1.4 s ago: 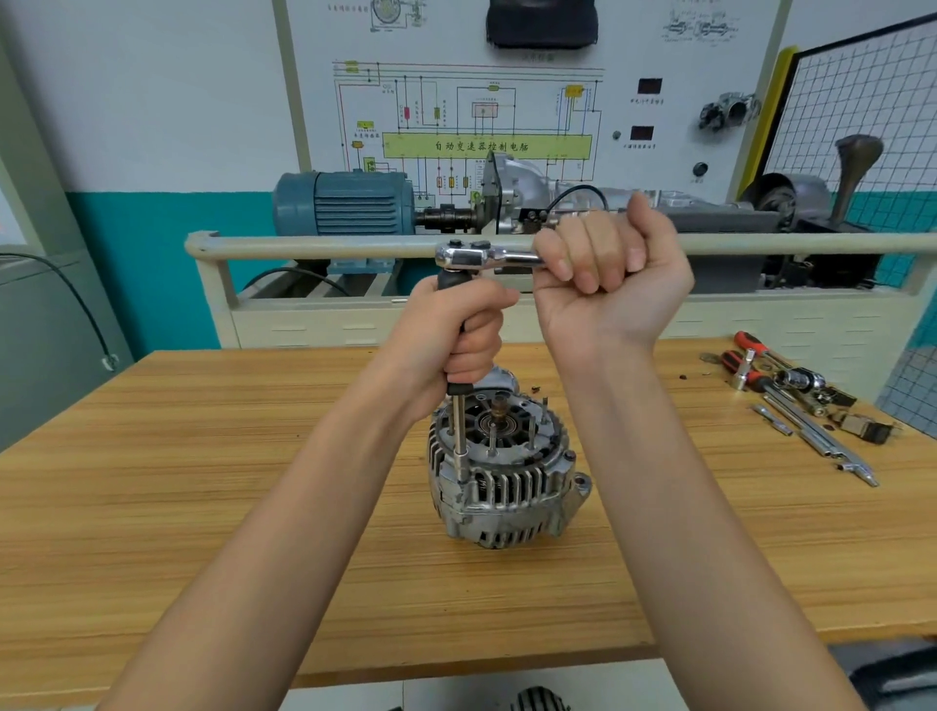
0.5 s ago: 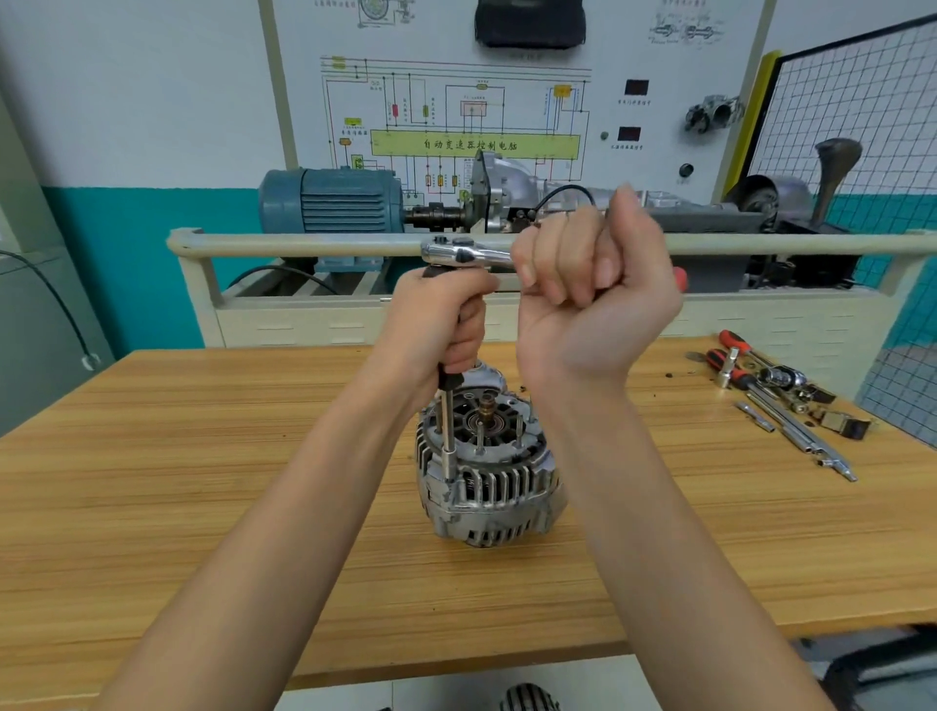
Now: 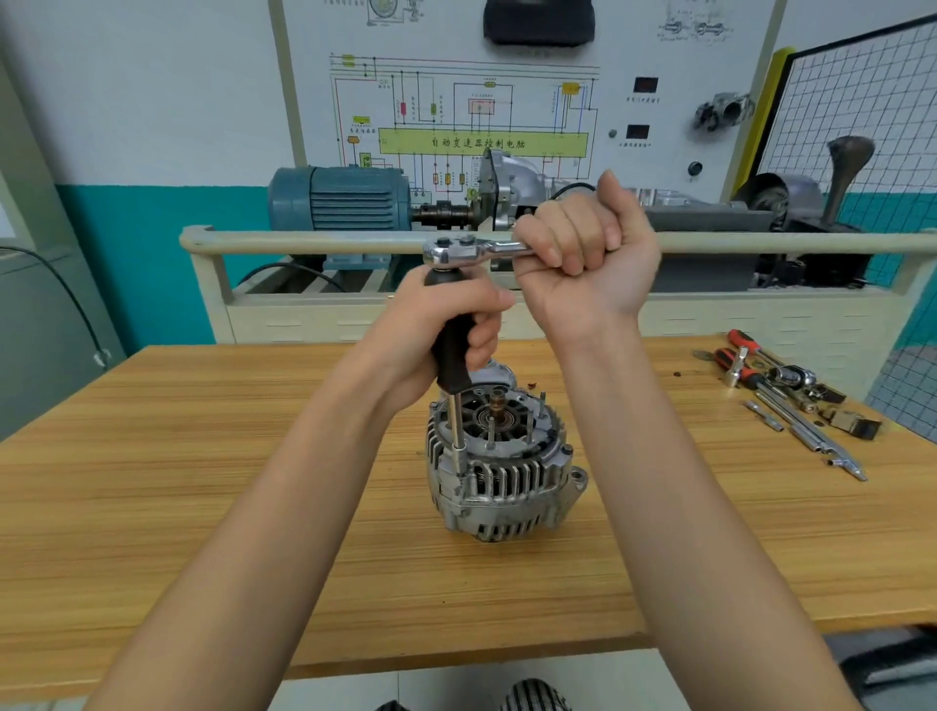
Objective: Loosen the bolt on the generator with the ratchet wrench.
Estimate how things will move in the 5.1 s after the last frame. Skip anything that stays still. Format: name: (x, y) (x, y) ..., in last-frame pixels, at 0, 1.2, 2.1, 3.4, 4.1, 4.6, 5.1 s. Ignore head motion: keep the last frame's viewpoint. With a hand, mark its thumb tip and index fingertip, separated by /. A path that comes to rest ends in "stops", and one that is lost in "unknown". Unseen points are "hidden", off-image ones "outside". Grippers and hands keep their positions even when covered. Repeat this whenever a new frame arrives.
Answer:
red-handled ratchet wrench with black-grip socket extension: (477, 251) (475, 253) (477, 253) (499, 250) (489, 250) (485, 249) (507, 248)
left hand: (516, 303)/(472, 322) (503, 292)/(471, 300) (500, 298)/(468, 305) (538, 299)/(474, 325) (526, 296)/(494, 312) (504, 288)/(480, 296) (541, 286)/(490, 313)
right hand: (594, 183)/(618, 252) (576, 200)/(606, 294) (573, 210)/(599, 303) (611, 196)/(629, 261) (622, 184)/(640, 260) (566, 202)/(589, 303) (618, 198)/(635, 263)

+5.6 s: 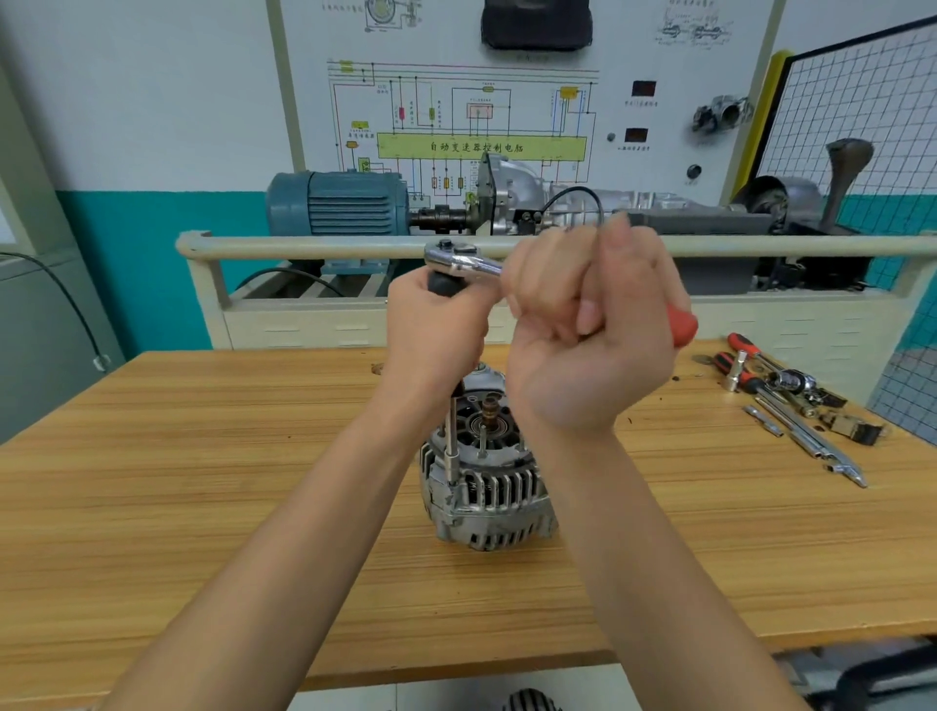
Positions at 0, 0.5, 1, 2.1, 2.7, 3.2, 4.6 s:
left hand: (487, 300)/(469, 309) (507, 292)/(459, 312) (500, 296)/(465, 314) (522, 307)/(471, 330) (490, 308)/(454, 315) (500, 297)/(451, 318) (505, 301)/(472, 317)
right hand: (574, 225)/(600, 324) (610, 197)/(626, 268) (602, 181)/(620, 268) (591, 198)/(611, 262) (588, 192)/(619, 294) (607, 193)/(625, 279) (608, 190)/(623, 266)

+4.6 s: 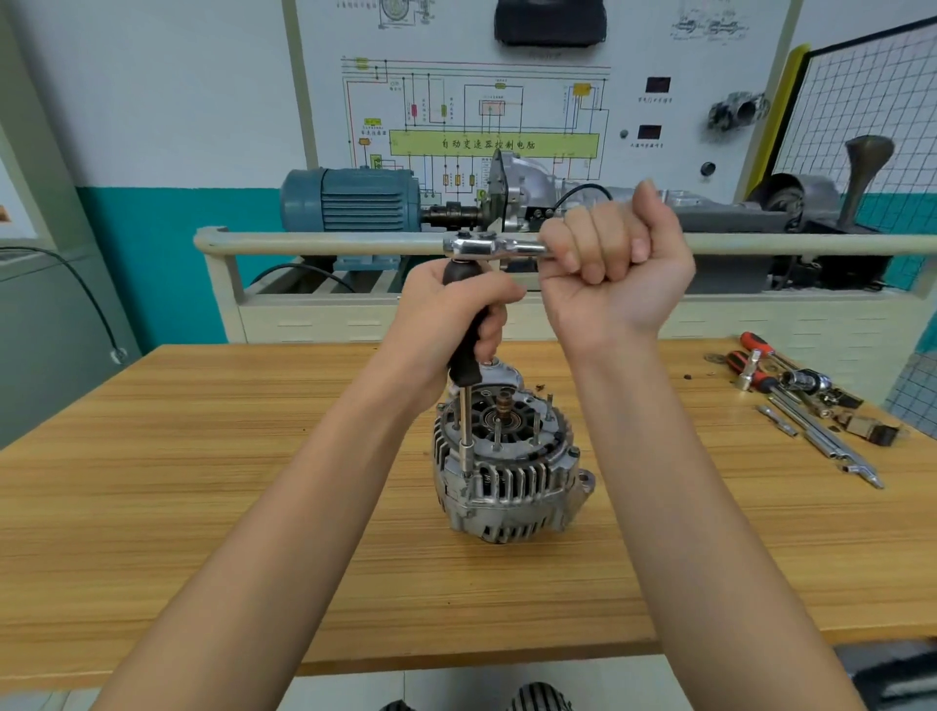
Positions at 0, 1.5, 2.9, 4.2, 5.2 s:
left hand: (522, 296)/(490, 311) (515, 292)/(485, 304) (506, 278)/(477, 300) (527, 293)/(487, 314) (532, 295)/(485, 319)
right hand: (628, 185)/(642, 261) (582, 218)/(612, 323) (619, 176)/(638, 264) (632, 180)/(643, 265) (623, 188)/(639, 256)

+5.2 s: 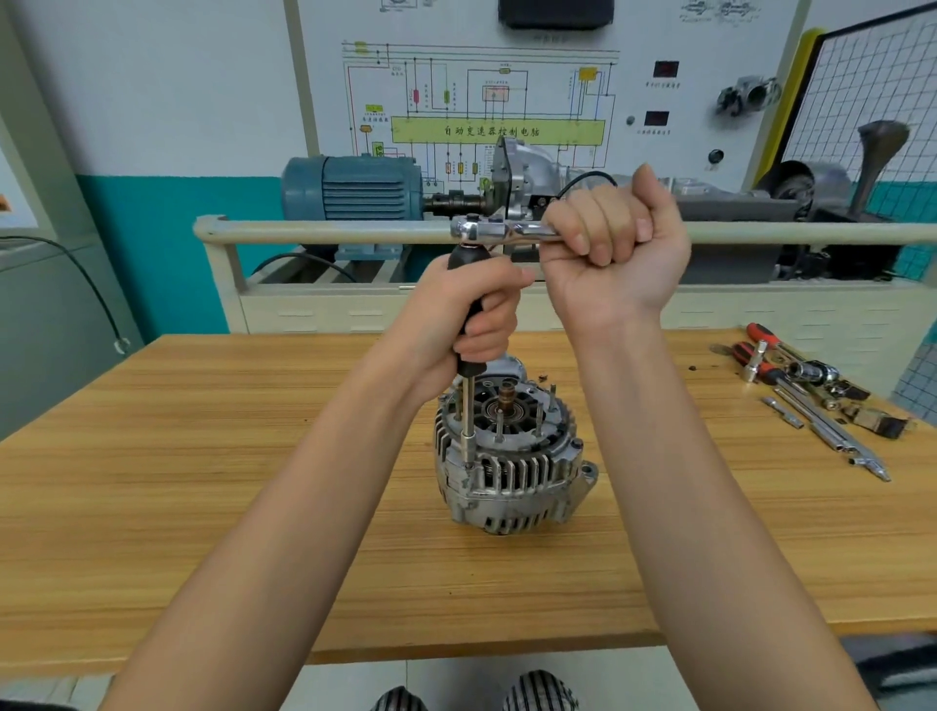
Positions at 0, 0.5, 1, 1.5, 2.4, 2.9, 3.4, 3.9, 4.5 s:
red-handled ratchet wrench with black-grip socket extension: (501, 230) (498, 234) (493, 232) (500, 233) (506, 229) (487, 233) (504, 231) (497, 228) (482, 235)
left hand: (536, 283)/(487, 307) (519, 287)/(487, 292) (512, 280)/(477, 294) (535, 291)/(490, 309) (539, 287)/(489, 312) (505, 285)/(477, 300) (533, 276)/(477, 305) (533, 278)/(486, 298) (508, 279)/(476, 288)
right hand: (631, 171)/(647, 242) (621, 170)/(643, 278) (620, 165)/(641, 254) (638, 166)/(653, 245) (632, 175)/(649, 245) (613, 171)/(640, 282) (653, 171)/(662, 261) (637, 160)/(651, 239) (594, 189)/(613, 289)

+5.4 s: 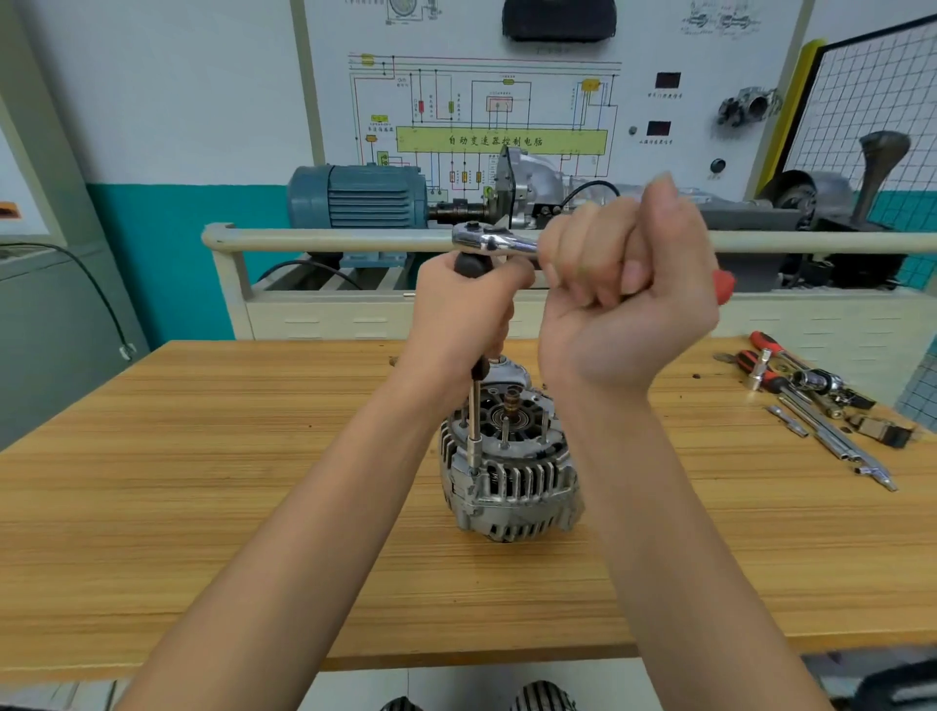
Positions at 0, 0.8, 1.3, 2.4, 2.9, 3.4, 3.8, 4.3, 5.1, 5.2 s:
red-handled ratchet wrench with black-grip socket extension: (499, 242) (501, 242) (511, 241) (492, 244) (502, 237) (507, 238) (515, 240) (520, 236) (523, 237) (530, 239)
left hand: (518, 287)/(491, 292) (512, 282)/(487, 291) (533, 280)/(484, 297) (510, 288)/(485, 301) (537, 285)/(481, 305) (534, 290)/(496, 300) (524, 272)/(495, 287) (554, 298)/(504, 314) (554, 301)/(517, 311) (564, 293)/(508, 310)
right hand: (620, 185)/(641, 290) (608, 188)/(633, 298) (647, 177)/(662, 264) (595, 199)/(620, 298) (640, 177)/(658, 250) (639, 177)/(657, 253) (650, 187)/(657, 281) (633, 186)/(651, 250) (643, 183)/(658, 253) (641, 188)/(660, 253)

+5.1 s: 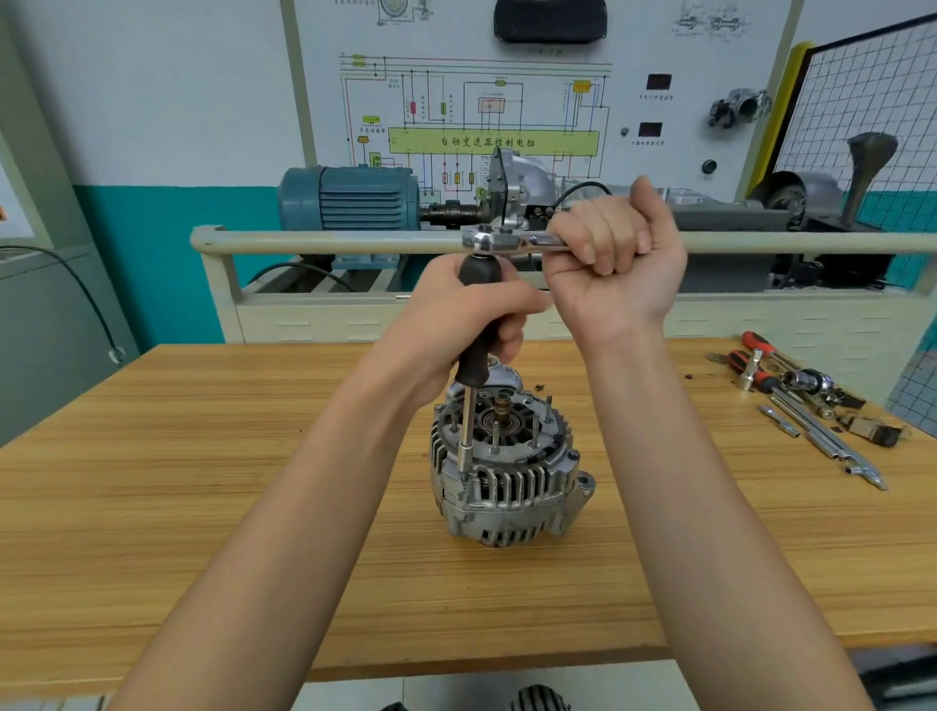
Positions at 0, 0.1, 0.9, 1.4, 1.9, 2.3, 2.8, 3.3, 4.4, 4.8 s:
red-handled ratchet wrench with black-grip socket extension: (511, 240) (518, 242) (501, 242) (496, 243) (496, 239) (495, 239) (492, 240) (495, 239) (490, 241) (487, 238)
left hand: (543, 304)/(504, 316) (553, 297)/(496, 314) (541, 298)/(474, 319) (519, 293)/(482, 303) (511, 280)/(474, 293) (523, 288)/(481, 302) (505, 278)/(476, 289) (532, 287)/(480, 313) (512, 279)/(469, 297) (512, 283)/(476, 295)
right hand: (630, 185)/(647, 256) (629, 190)/(648, 256) (625, 186)/(641, 254) (622, 184)/(648, 287) (631, 176)/(636, 271) (636, 169)/(646, 259) (603, 179)/(620, 275) (625, 173)/(639, 247) (633, 180)/(643, 271) (618, 169)/(638, 271)

